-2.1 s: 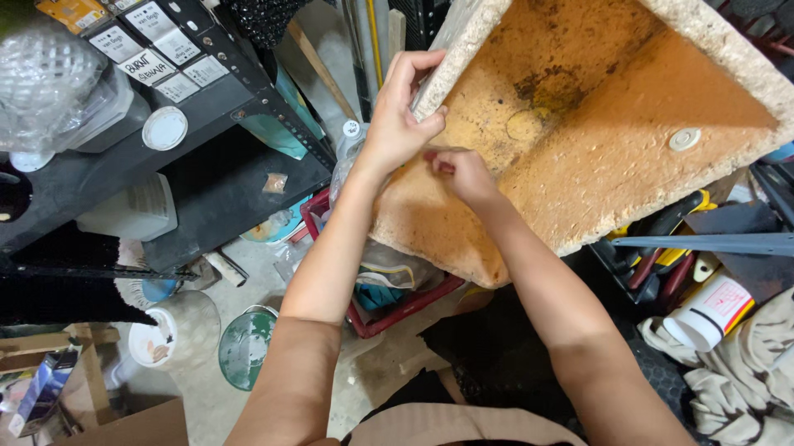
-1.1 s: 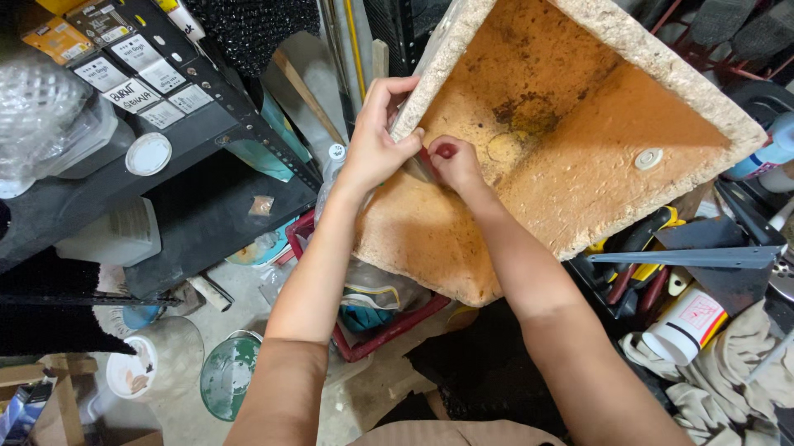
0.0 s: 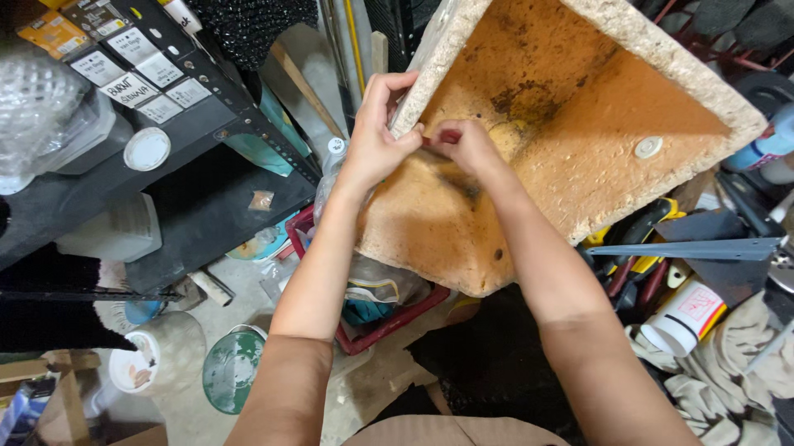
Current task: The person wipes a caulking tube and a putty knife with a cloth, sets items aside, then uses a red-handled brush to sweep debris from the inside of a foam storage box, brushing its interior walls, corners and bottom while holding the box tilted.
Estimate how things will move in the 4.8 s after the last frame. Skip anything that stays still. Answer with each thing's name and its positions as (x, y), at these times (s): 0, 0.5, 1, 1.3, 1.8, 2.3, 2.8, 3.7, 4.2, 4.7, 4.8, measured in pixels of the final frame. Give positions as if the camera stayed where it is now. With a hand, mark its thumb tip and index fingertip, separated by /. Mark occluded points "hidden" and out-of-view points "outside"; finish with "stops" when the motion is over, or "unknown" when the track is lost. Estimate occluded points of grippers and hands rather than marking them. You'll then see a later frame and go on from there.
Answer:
foam box with orange-stained interior: (542, 121) (541, 121) (537, 125) (533, 129) (536, 151) (537, 150) (539, 130) (552, 134) stops
red-handled paintbrush: (434, 139) (428, 151) (427, 169) (417, 197) (458, 213) (493, 218) (516, 66) (501, 32) (484, 122) (507, 133) (522, 116)
left hand: (419, 129)/(415, 78) (416, 129)/(414, 79) (419, 130)/(415, 82) (418, 132)/(415, 86) (423, 133)/(406, 98) (428, 133)/(411, 89) (428, 132)/(427, 84) (428, 135)/(425, 88) (432, 134)/(426, 90) (437, 136)/(433, 94) (436, 137)/(433, 94)
right hand: (439, 149)/(434, 147) (434, 160)/(431, 162) (420, 176)/(416, 173) (432, 209)/(427, 211) (474, 200)/(472, 191) (489, 207)/(494, 205) (514, 99)/(511, 85) (491, 65)/(483, 58) (491, 141)/(481, 133) (502, 153)/(497, 147) (518, 136)/(515, 132)

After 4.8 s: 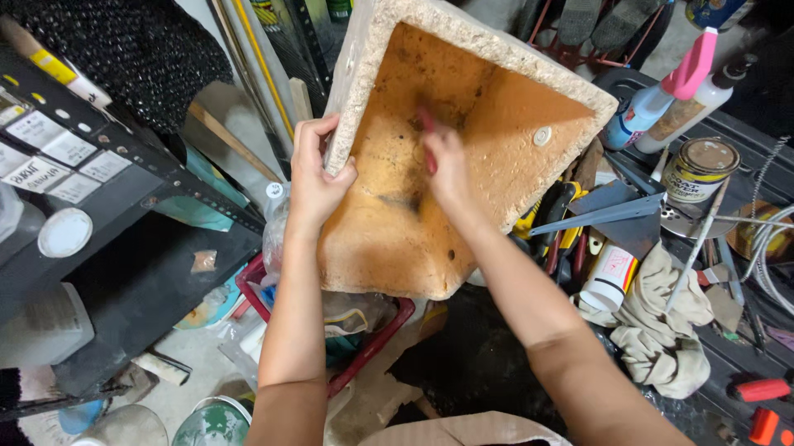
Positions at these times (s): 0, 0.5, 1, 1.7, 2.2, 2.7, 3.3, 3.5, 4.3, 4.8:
foam box with orange-stained interior: (449, 141) (444, 140) (438, 140) (437, 136) (438, 136) (436, 133) (427, 142) (426, 146) (426, 139) (430, 141)
red-handled paintbrush: (428, 130) (451, 122) (470, 123) (439, 147) (414, 157) (418, 136) (444, 159) (436, 167) (374, 198) (370, 201)
left hand: (350, 161)/(337, 123) (351, 161)/(337, 122) (349, 159)/(336, 117) (344, 162)/(332, 121) (346, 165)/(332, 127) (344, 167)/(330, 127) (338, 164)/(326, 126) stops
right hand: (430, 149)/(426, 145) (450, 126)/(451, 121) (463, 127)/(466, 125) (433, 167)/(431, 162) (414, 176)/(411, 179) (421, 158)/(414, 157) (441, 177)/(441, 173) (432, 183)/(434, 180) (389, 212)/(385, 205) (380, 215)/(374, 214)

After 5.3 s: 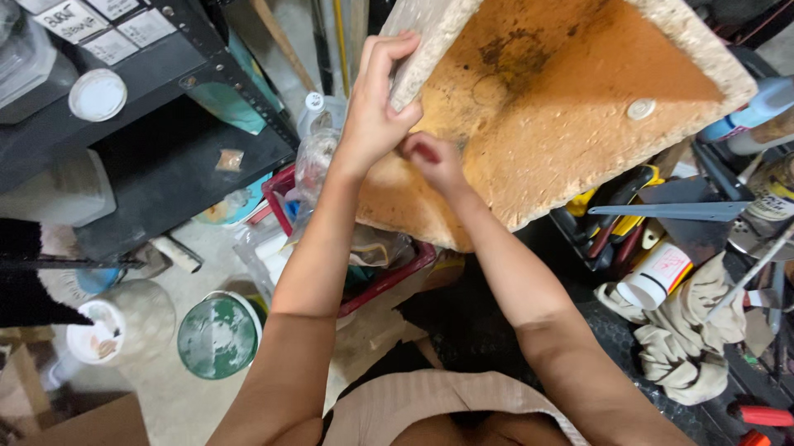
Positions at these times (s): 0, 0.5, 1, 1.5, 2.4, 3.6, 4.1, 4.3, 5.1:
foam box with orange-stained interior: (531, 87) (518, 104) (521, 104) (519, 113) (533, 99) (549, 84) (544, 103) (541, 105) (551, 83)
red-handled paintbrush: (414, 147) (420, 151) (416, 176) (461, 184) (428, 165) (434, 96) (420, 137) (489, 75) (417, 181)
left hand: (414, 98)/(414, 43) (410, 95)/(400, 47) (414, 90)/(400, 65) (413, 92)/(403, 73) (409, 93)/(402, 45) (401, 90)/(392, 34) (419, 92)/(398, 37) (420, 94)/(399, 36) (423, 85)/(401, 25)
right hand: (417, 153)/(413, 149) (445, 152)/(449, 147) (446, 178)/(449, 173) (480, 188)/(478, 181) (448, 151)/(452, 148) (452, 94)/(455, 89) (448, 123)/(452, 121) (532, 85)/(531, 83) (447, 171)/(446, 170)

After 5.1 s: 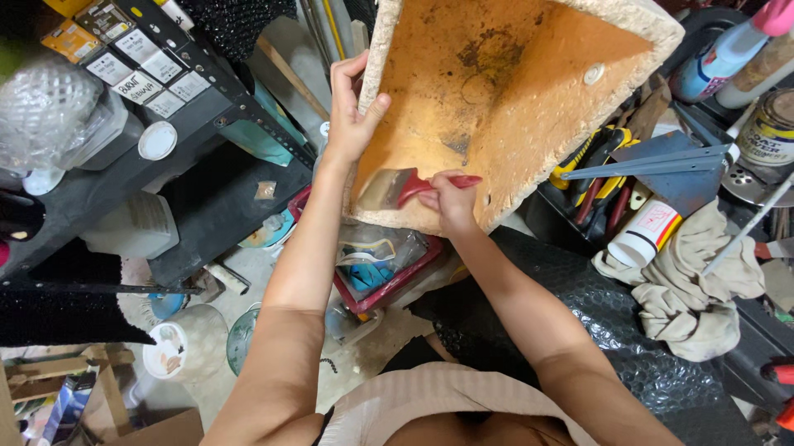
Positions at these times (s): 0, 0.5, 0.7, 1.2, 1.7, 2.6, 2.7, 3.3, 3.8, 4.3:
foam box with orange-stained interior: (496, 77) (500, 73) (503, 71) (502, 73) (511, 64) (511, 77) (514, 77) (512, 72) (507, 71) (511, 61)
red-handled paintbrush: (413, 187) (456, 60) (430, 132) (459, 40) (432, 46) (477, 14) (474, 14) outside (473, 14) (479, 16)
left hand: (389, 97)/(366, 56) (391, 96)/(371, 53) (384, 100)/(372, 50) (392, 89)/(376, 51) (401, 91)/(385, 51) (418, 61)/(411, 18) (420, 60)/(412, 16) (411, 68)/(401, 30) (406, 75)/(392, 40) (416, 53)/(406, 13)
right hand: (439, 174)/(438, 173) (492, 83)/(489, 88) (462, 141)/(458, 141) (464, 84)/(460, 71) (420, 78)/(419, 69) (461, 71)/(459, 63) (458, 73)/(456, 63) (467, 9)/(462, 11) (463, 75)/(466, 66) (470, 69)/(467, 56)

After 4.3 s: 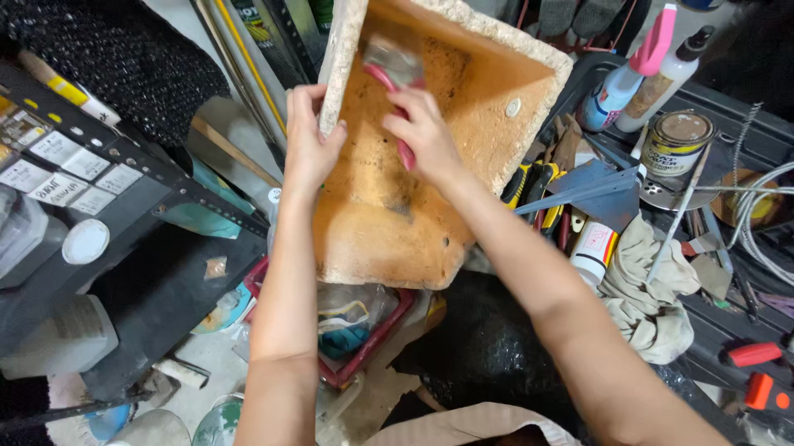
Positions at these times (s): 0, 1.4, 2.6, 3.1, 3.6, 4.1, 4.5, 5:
foam box with orange-stained interior: (428, 124) (427, 136) (403, 149) (404, 153) (409, 159) (413, 164) (409, 160) (389, 155)
red-handled paintbrush: (392, 89) (429, 136) (413, 174) (418, 172) (461, 202) (421, 197) (425, 185) (486, 184)
left hand: (340, 126)/(324, 94) (342, 156)/(324, 123) (333, 170)/(313, 135) (339, 167)/(311, 135) unknown
right hand: (394, 133)/(389, 124) (419, 163)/(418, 151) (414, 186)/(411, 188) (427, 192)/(423, 184) (469, 216)/(470, 208) (417, 200)/(419, 199) (431, 205)/(430, 201) (496, 198)/(499, 192)

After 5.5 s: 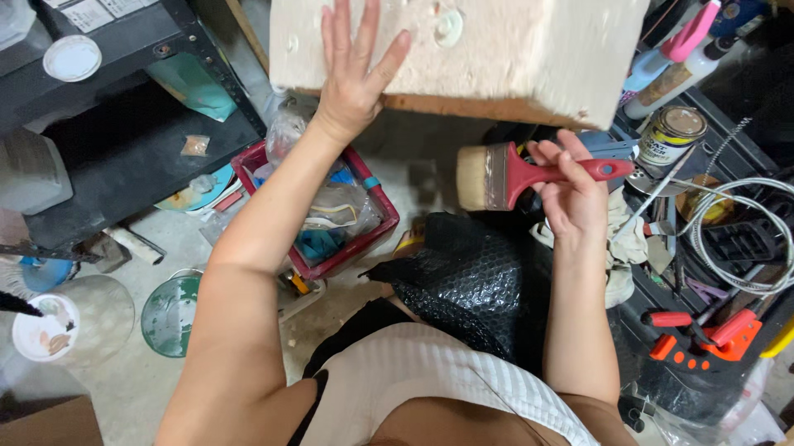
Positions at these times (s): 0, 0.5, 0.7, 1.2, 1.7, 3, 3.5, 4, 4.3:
foam box with orange-stained interior: (457, 31) (430, 29) (438, 30) (434, 63) (419, 57) (413, 65) (405, 68) (396, 67) (394, 66)
red-handled paintbrush: (527, 175) (492, 136) (479, 139) (431, 180) (407, 205) (408, 218) stops
left hand: (374, 70)/(408, 35) (367, 75)/(395, 54) (342, 90)/(346, 53) (328, 143)/(347, 138) (307, 148)/(321, 137) (315, 153)/(321, 141) (313, 145)/(321, 134) (311, 148)/(316, 137) (309, 146)/(313, 136)
right hand: (572, 152)/(562, 139) (555, 112)/(536, 99) (538, 114)/(527, 101) (464, 158)/(469, 155) (444, 177)/(438, 163) (447, 176)/(432, 175) (447, 175)/(430, 175) stops

